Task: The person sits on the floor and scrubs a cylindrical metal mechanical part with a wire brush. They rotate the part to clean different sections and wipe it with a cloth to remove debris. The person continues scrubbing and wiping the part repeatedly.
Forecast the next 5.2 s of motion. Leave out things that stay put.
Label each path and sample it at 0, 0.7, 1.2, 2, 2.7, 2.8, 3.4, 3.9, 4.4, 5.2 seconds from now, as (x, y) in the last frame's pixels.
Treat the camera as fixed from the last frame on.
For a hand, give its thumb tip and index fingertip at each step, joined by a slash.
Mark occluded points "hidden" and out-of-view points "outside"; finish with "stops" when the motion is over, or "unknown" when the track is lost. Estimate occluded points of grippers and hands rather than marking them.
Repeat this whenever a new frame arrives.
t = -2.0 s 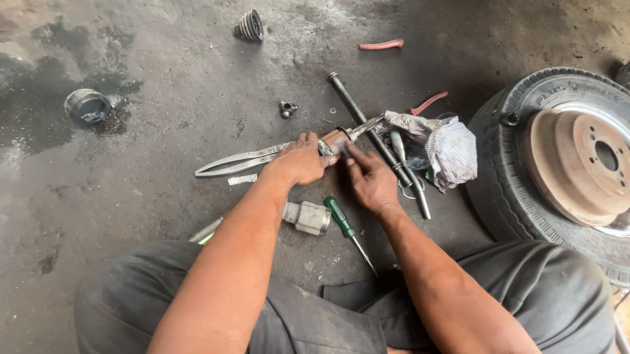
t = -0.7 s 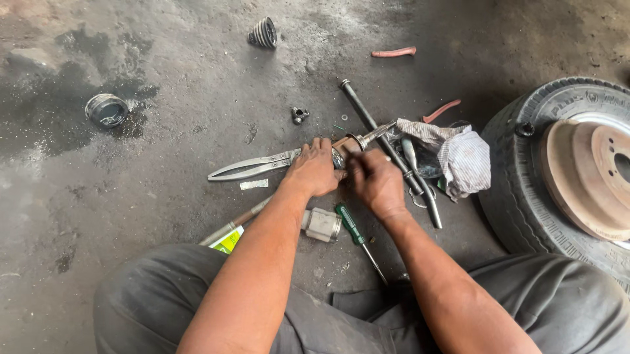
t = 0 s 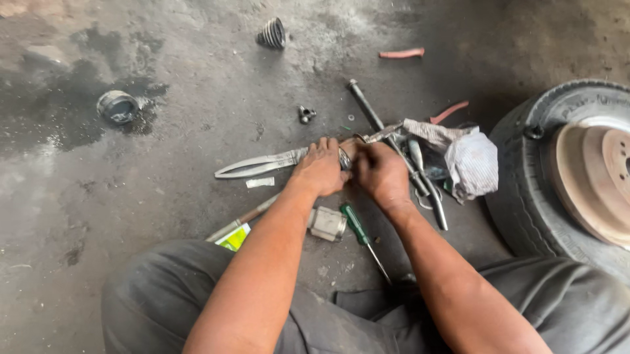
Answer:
small flat metal scraper blade: hidden hidden hidden (360, 145) (359, 142) (361, 142) (360, 143) (340, 142) (340, 147) (359, 143)
left hand: (345, 179)/(330, 147) (346, 177)/(329, 146) (344, 174)/(330, 143) (344, 177)/(329, 142) (343, 179)/(327, 142) (344, 177)/(330, 138) (348, 178)/(332, 146) (337, 160)/(331, 140) (333, 166)/(328, 146) (338, 174)/(328, 146)
right hand: (360, 153)/(359, 144) (360, 157)/(360, 151) (354, 167)/(358, 160) (362, 151)/(366, 147) (362, 148)/(365, 140) (361, 150)/(363, 146) (368, 150)/(368, 140) (349, 157)/(347, 148) (348, 161)/(350, 156) (365, 150)/(364, 146)

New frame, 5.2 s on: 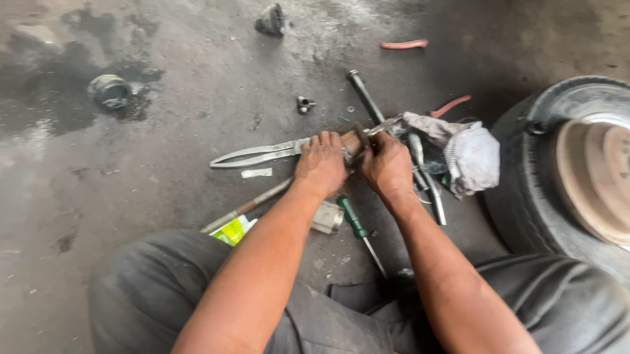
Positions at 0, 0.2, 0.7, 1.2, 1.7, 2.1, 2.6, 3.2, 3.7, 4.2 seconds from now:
small flat metal scraper blade: (362, 138) (364, 138) (360, 140) (355, 146) (374, 142) (348, 148) (342, 144) (356, 148) (367, 151) hidden
right hand: (367, 145)/(367, 140) (368, 144)/(369, 138) (366, 150)/(368, 149) (359, 155)/(365, 154) (375, 157)/(381, 138) (357, 161)/(353, 134) (352, 157)/(345, 136) (357, 168)/(350, 143) (374, 149)/(379, 147) (365, 150)/(368, 149)

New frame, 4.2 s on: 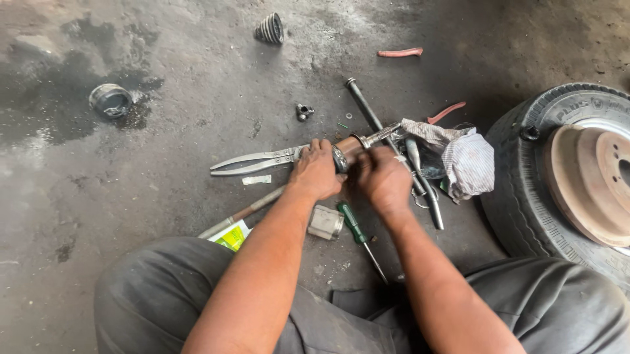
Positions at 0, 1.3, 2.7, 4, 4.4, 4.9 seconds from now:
right hand: (363, 156)/(367, 155) (365, 150)/(370, 148) (352, 156)/(360, 159) (368, 153)/(372, 155) (351, 163)/(355, 162) (351, 165)/(353, 164)

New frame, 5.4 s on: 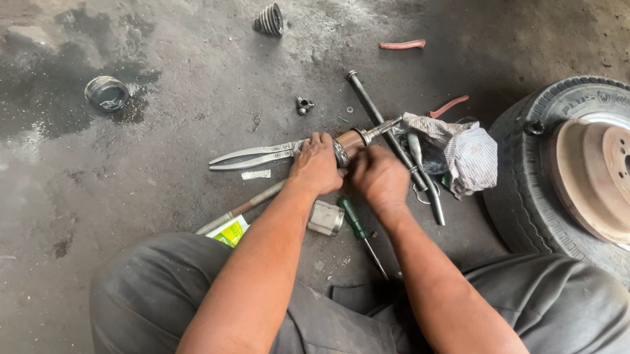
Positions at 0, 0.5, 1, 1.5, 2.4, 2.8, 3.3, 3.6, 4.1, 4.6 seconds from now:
CV axle shaft with rusty cylindrical joint: (348, 145) (349, 148) (354, 148) (354, 149) (398, 113) (399, 137) (405, 129) (413, 139) (382, 110) (381, 126)
white striped cloth rag: (466, 153) (466, 153) (460, 142) (373, 118) (438, 122) (441, 122) (433, 137) (450, 128) (393, 159) (393, 130)
left hand: (343, 177)/(324, 143) (342, 179)/(323, 143) (342, 181)/(332, 140) (353, 176)/(348, 131) (393, 150)/(375, 114) (392, 185)/(403, 152) (391, 165)/(374, 132) (396, 176)/(401, 169) (346, 127)/(350, 102) (367, 155)/(354, 109)
right hand: (362, 153)/(362, 153) (367, 151)/(371, 154) (447, 168)/(459, 130) (369, 182)/(372, 132) (413, 123)/(405, 113) (426, 143)/(406, 125) (439, 120)/(412, 116) (463, 131)/(418, 114) (398, 147)/(388, 162) (381, 165)/(377, 138)

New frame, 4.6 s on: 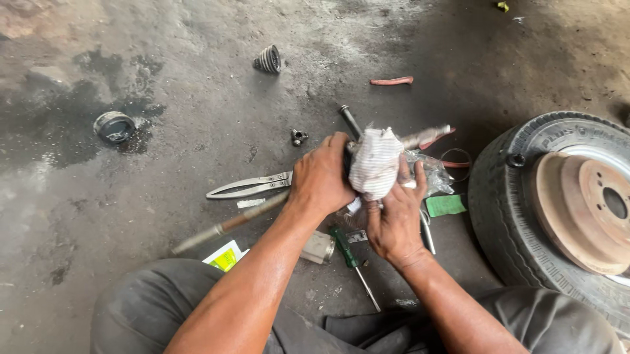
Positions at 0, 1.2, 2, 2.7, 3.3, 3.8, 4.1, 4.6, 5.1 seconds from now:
CV axle shaft with rusty cylindrical joint: (369, 157) (359, 145) (383, 170) (356, 149) (367, 178) (352, 156) (350, 162) (325, 118) (362, 163)
white striped cloth rag: (376, 163) (438, 161) (406, 140) (477, 133) (420, 229) (417, 195) (404, 210) (492, 223) (450, 231)
left hand: (356, 184)/(344, 142) (343, 181)/(331, 132) (365, 189)/(363, 156) (339, 185)/(336, 136) (331, 171)/(367, 144) (321, 159)/(345, 123) (317, 159)/(346, 128) (318, 140)/(305, 98) (342, 189)/(346, 145)
right hand: (368, 194)/(364, 169) (471, 150)/(459, 151) (384, 167)/(381, 144) (454, 174)/(454, 137) (400, 197)/(390, 204) (408, 198)/(403, 171) (386, 203)/(401, 193) (481, 230)/(477, 209) (369, 241)/(361, 220)

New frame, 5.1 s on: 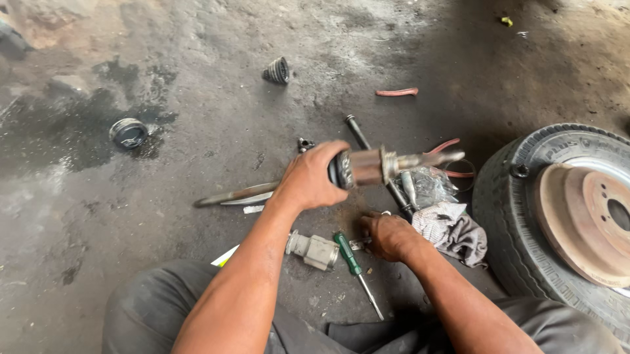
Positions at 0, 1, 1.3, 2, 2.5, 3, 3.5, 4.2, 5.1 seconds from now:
CV axle shaft with rusty cylindrical joint: (361, 168) (371, 187) (359, 172) (364, 173) (353, 166) (363, 181) (365, 209) (356, 153) (363, 173)
white striped cloth rag: (450, 232) (450, 232) (450, 232) (366, 184) (399, 201) (406, 224) (407, 216) (394, 207) (379, 182)
small flat metal scraper blade: (362, 241) (443, 150) (385, 222) hidden hidden hidden hidden hidden hidden
left hand: (343, 193)/(347, 151) (366, 216)/(369, 164) (363, 196)/(353, 153) (375, 176)/(354, 149) (365, 183)/(348, 145) (370, 198)/(358, 162) (370, 229)/(367, 190) (360, 173)/(347, 133) (354, 182)/(357, 155)
right hand: (370, 245)/(363, 226) (453, 157)/(431, 150) (422, 212)/(451, 187) (371, 194)/(380, 159) (402, 187)/(399, 176) (412, 190)/(394, 186) (417, 193)/(399, 193) (415, 191)/(420, 173) (383, 207)/(374, 179)

